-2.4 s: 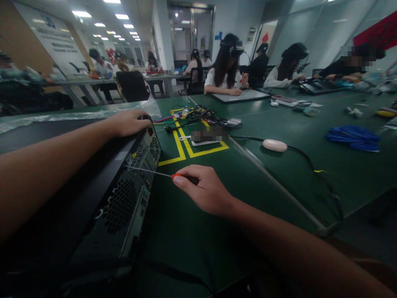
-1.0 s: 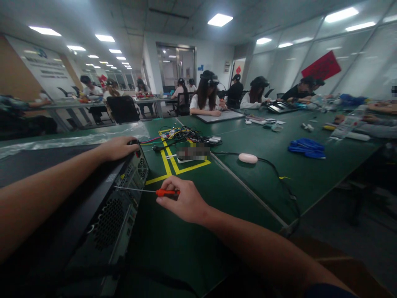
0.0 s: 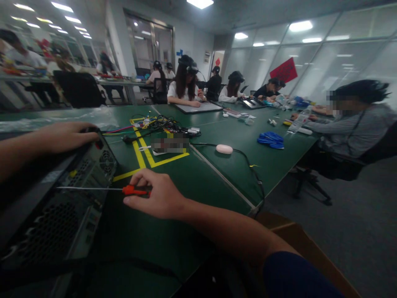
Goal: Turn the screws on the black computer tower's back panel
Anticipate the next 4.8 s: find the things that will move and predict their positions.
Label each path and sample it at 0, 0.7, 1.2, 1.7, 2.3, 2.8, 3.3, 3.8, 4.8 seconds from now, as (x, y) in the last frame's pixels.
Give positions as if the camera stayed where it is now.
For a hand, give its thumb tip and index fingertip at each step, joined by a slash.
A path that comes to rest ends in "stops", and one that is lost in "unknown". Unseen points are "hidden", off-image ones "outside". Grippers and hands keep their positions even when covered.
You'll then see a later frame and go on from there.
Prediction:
right hand: (121, 205)/(129, 189) (125, 193)/(129, 188) (123, 200)/(130, 189) stops

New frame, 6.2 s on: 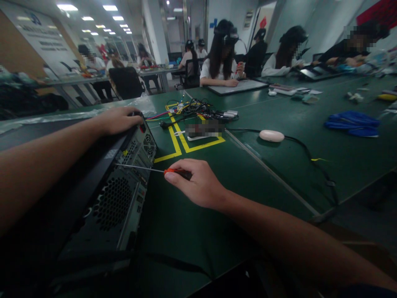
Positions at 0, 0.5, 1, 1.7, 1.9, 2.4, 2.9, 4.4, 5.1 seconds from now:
right hand: (165, 175)/(166, 177) (166, 182)/(170, 174) (166, 182)/(169, 174) (165, 181)/(169, 175) (165, 178)/(168, 176) (167, 183)/(170, 175) (166, 182)/(170, 174) (165, 176)/(166, 178) (166, 182)/(171, 176)

